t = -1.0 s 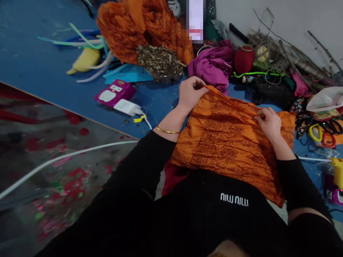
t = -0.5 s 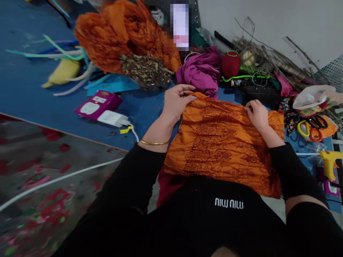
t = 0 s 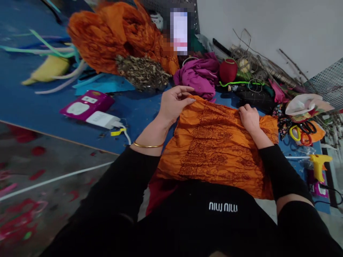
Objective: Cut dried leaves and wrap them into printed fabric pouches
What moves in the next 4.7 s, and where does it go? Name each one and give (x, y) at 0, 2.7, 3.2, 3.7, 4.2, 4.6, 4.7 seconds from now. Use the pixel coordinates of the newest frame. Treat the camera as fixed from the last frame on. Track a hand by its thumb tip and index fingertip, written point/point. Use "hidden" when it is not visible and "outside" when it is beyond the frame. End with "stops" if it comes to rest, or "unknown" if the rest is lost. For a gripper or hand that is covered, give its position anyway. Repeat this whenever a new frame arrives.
orange printed fabric piece: (216, 144) (231, 125) (218, 131) (221, 132) (219, 134) stops
left hand: (195, 101)/(193, 92) (158, 47)/(151, 31) (186, 81)/(187, 74) (218, 112)/(225, 100) (227, 198)/(237, 203) (263, 120)/(261, 126) (259, 111)/(258, 120)

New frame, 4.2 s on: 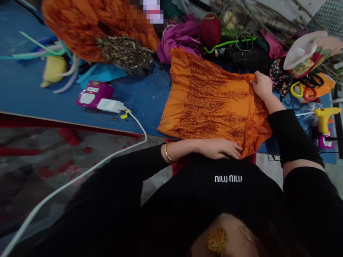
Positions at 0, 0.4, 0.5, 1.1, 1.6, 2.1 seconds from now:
orange printed fabric piece: (214, 104) (217, 107) (215, 107) (215, 109) stops
left hand: (227, 156)/(238, 160) (256, 79)/(257, 87) (252, 70)/(254, 84) (243, 83)/(249, 84) (244, 77)/(250, 83) (249, 87)/(252, 85)
right hand: (249, 78)/(252, 79) (252, 80)/(252, 81) (254, 83)/(252, 85) (255, 106)/(254, 107) (276, 76)/(276, 72) (250, 103)/(255, 93)

